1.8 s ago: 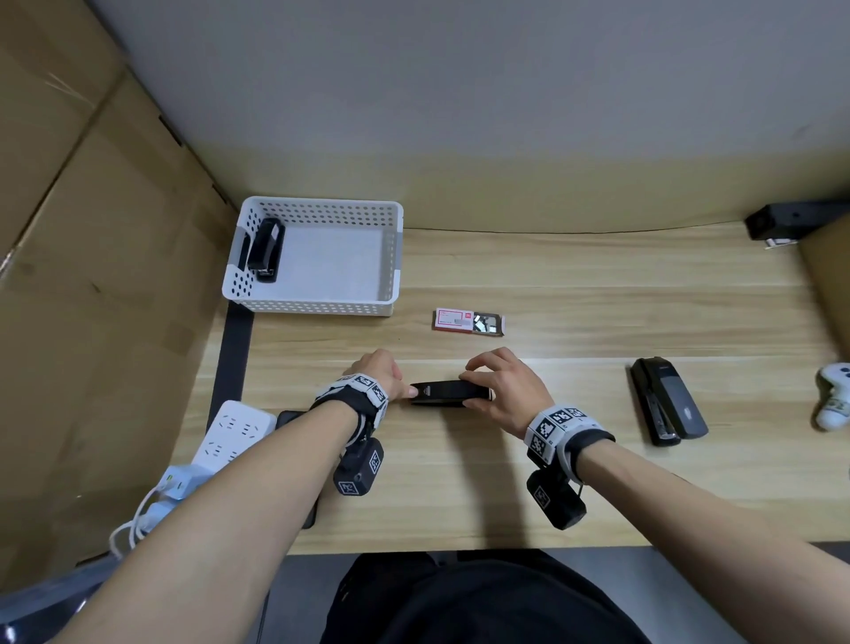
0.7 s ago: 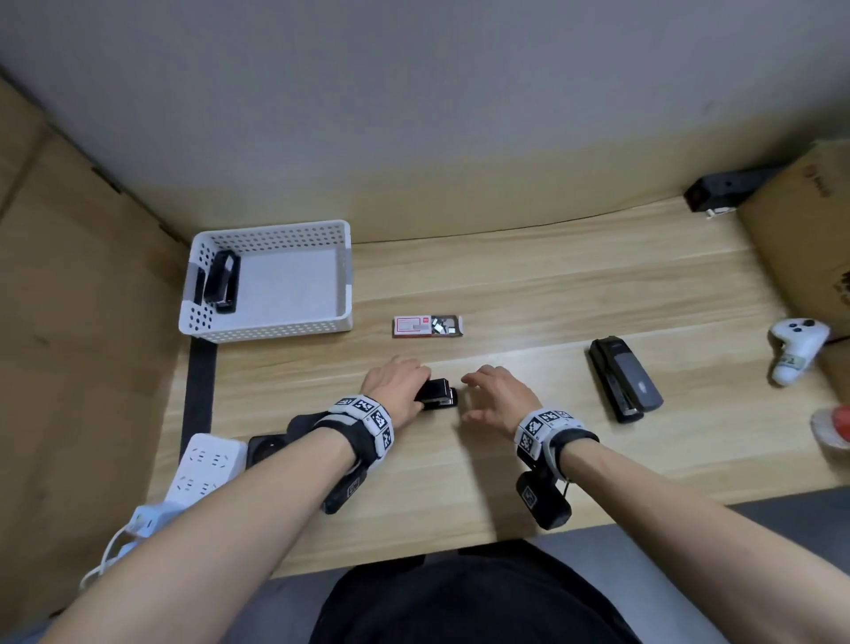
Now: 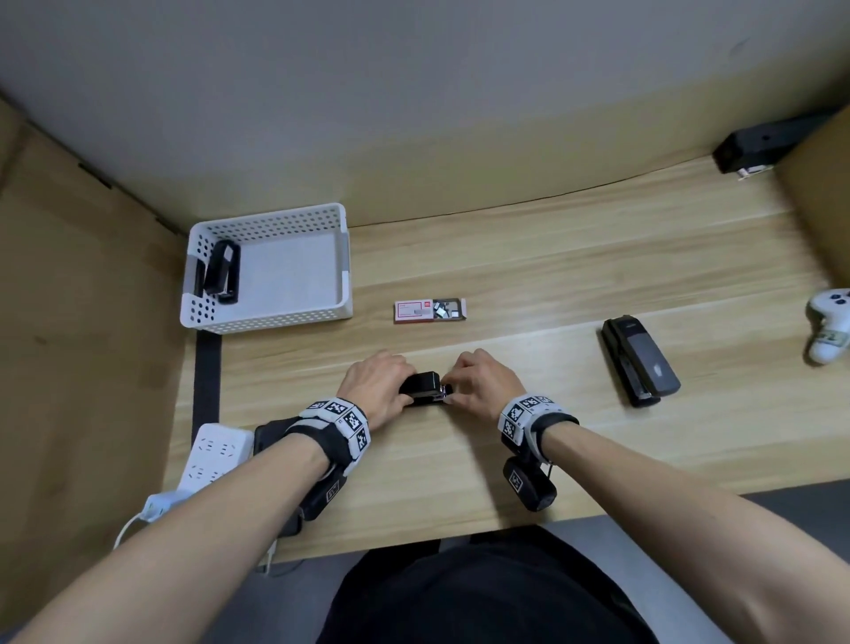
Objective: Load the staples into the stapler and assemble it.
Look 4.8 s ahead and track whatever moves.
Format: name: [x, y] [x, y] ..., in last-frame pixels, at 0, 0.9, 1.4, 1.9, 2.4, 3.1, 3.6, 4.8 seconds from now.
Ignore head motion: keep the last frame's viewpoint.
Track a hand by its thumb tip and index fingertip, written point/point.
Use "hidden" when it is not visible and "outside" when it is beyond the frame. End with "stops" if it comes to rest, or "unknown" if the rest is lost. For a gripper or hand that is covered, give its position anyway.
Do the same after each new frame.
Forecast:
black stapler with sliding metal tray: [416, 389] [414, 392] [418, 392] [417, 395] [405, 387] [379, 353] [372, 345] [373, 349]
left hand: [415, 398]/[413, 381] [416, 401]/[414, 383] [416, 400]/[414, 383] [407, 415]/[410, 394] [403, 387]/[404, 360] [374, 357]/[378, 339] [365, 353]/[368, 336] [368, 356]/[372, 337]
right hand: [444, 398]/[442, 384] [449, 398]/[452, 391] [477, 396]/[480, 388] [474, 396]/[478, 388] [465, 379]/[468, 353] [449, 347]/[451, 343] [436, 305]/[444, 305] [455, 303]/[450, 303]

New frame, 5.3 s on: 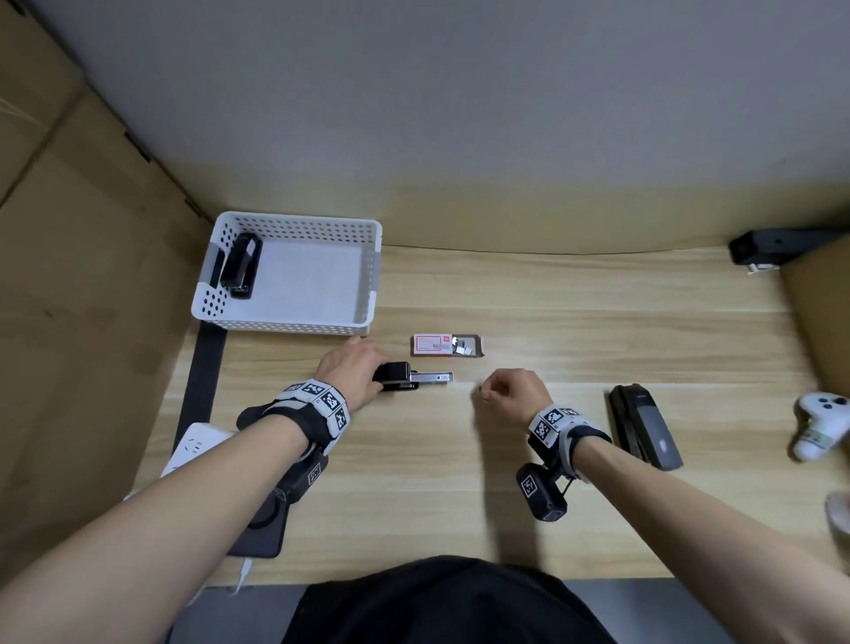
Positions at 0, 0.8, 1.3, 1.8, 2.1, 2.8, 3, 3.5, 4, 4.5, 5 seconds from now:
left hand: [381, 382]/[387, 375] [479, 415]/[488, 406] [468, 409]/[477, 411] [472, 418]/[472, 414] [466, 410]/[473, 411] [470, 414]/[476, 417] [463, 414]/[472, 418] [459, 418]/[467, 420] [461, 430]/[460, 424] stops
right hand: [487, 395]/[485, 398] [523, 429]/[523, 424] [516, 449]/[522, 427] [525, 428]/[521, 435] [519, 427]/[523, 433] [516, 426]/[522, 429] [515, 421]/[527, 427] [525, 423]/[528, 416] [522, 415]/[517, 411] [513, 420]/[512, 424] [509, 421]/[507, 410]

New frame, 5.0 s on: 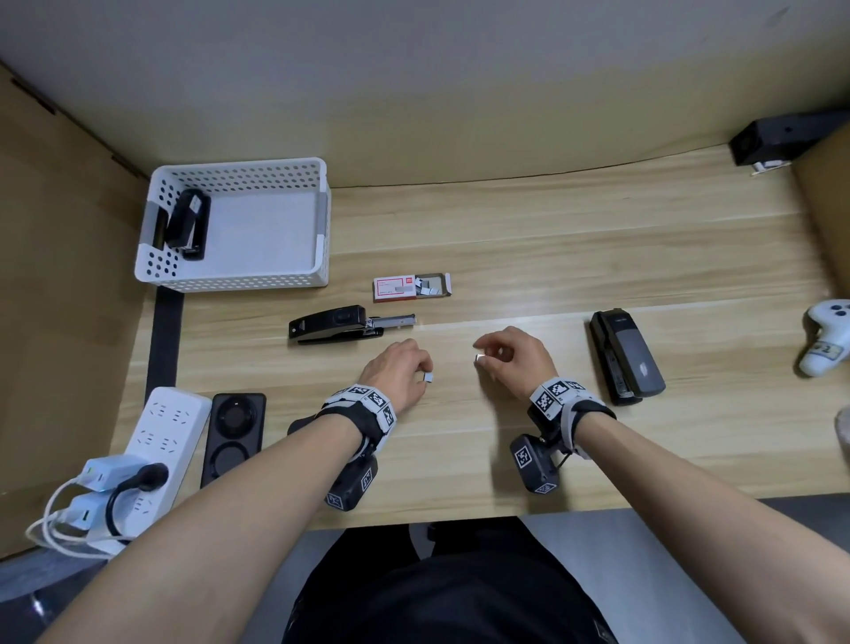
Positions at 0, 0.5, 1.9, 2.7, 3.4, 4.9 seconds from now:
short strip of staples: [479, 357] [478, 362] [388, 321] [394, 320] hidden hidden
left hand: [426, 377]/[429, 370] [435, 373]/[425, 369] [330, 337]/[326, 306] [331, 332]/[323, 324] stops
right hand: [480, 361]/[477, 350] [480, 367]/[477, 363] [394, 321]/[394, 321] [401, 327]/[407, 307] [423, 377]/[416, 369] [417, 363]/[433, 367]

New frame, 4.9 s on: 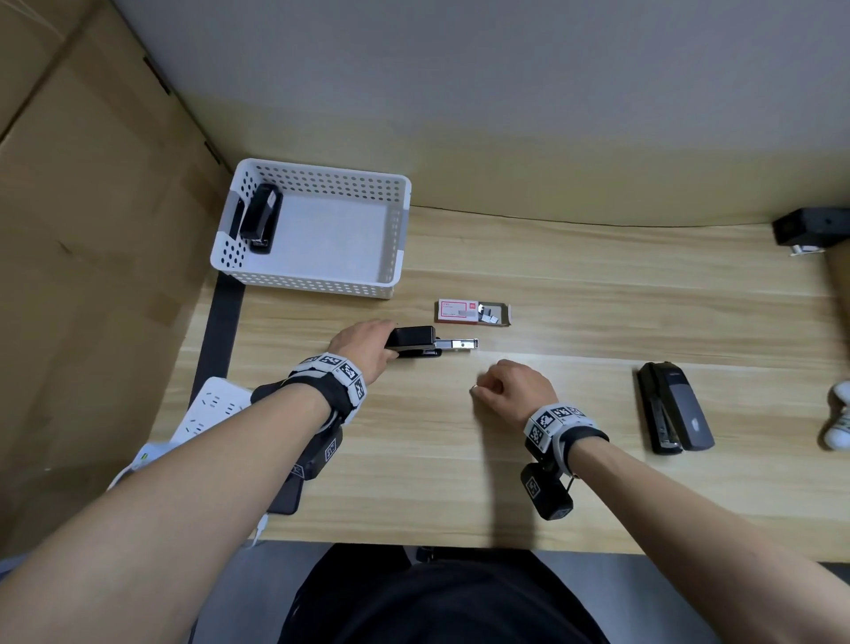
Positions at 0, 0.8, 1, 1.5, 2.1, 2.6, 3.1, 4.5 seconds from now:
short strip of staples: [473, 390] [467, 351] [464, 344] [464, 344] [463, 343] hidden hidden hidden
right hand: [476, 389]/[490, 394] [471, 359]/[476, 356] [469, 347]/[471, 345] [474, 348]/[470, 344] [471, 346]/[468, 342] [475, 351]/[465, 344] [497, 307]/[499, 312] [501, 373]/[498, 365]

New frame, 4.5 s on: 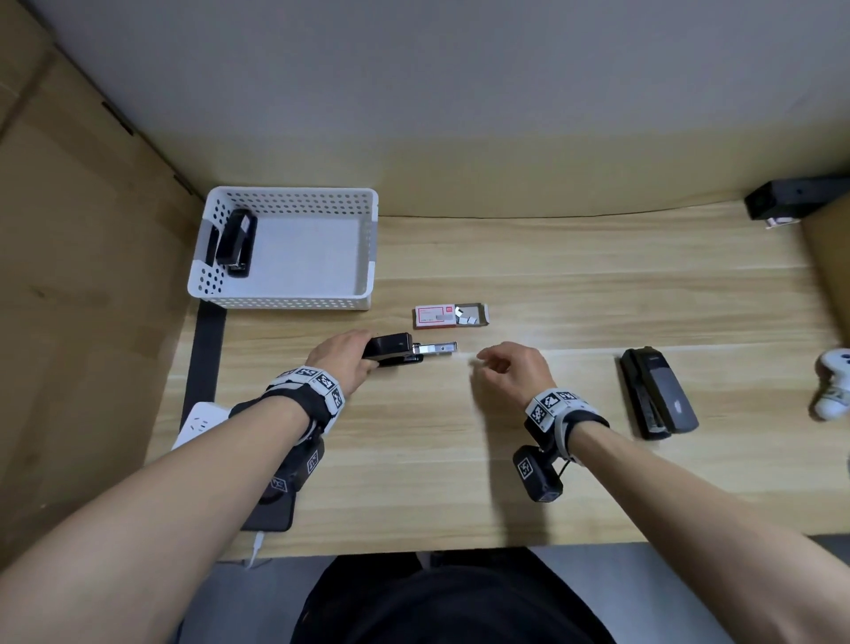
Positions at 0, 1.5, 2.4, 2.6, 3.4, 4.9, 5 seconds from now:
short strip of staples: [477, 357] [439, 345] [433, 346] [432, 348] hidden hidden hidden
right hand: [482, 372]/[479, 364] [443, 346]/[445, 344] [441, 347]/[438, 344] [437, 351]/[437, 343] [458, 357]/[456, 351] [444, 381]/[414, 357] [450, 379]/[423, 356]

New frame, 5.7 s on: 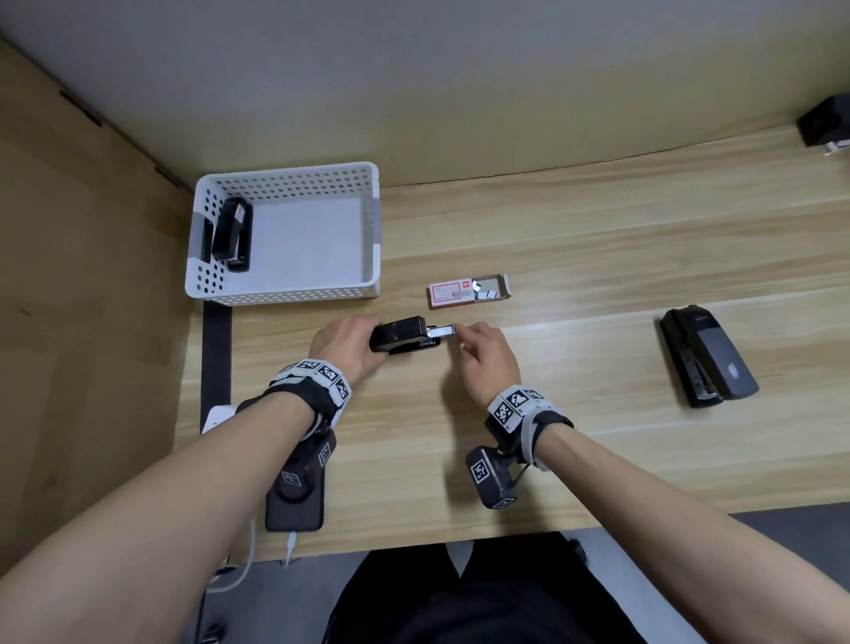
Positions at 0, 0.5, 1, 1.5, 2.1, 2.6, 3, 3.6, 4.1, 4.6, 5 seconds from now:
black stapler with sliding metal tray: [400, 336] [402, 333] [403, 333] [403, 333] [415, 337] [440, 382] [452, 379] [450, 378] [450, 378] [448, 377] [471, 369]
left hand: [382, 350]/[383, 338] [395, 341]/[389, 341] [395, 341]/[393, 340] [394, 343]/[395, 339] [406, 354]/[401, 348] [466, 373]/[446, 376] [475, 366]/[456, 375] [475, 369]/[447, 379] [472, 371]/[451, 381] [448, 362]/[408, 317] [460, 357]/[420, 329]
right hand: [466, 347]/[451, 327] [462, 349]/[440, 331] [447, 350]/[423, 335] [445, 347]/[423, 336] [489, 348]/[475, 326] [473, 421]/[466, 385] [471, 420]/[473, 403] [469, 418]/[471, 396] [467, 421]/[471, 401] [453, 416]/[465, 398] [489, 396]/[487, 381]

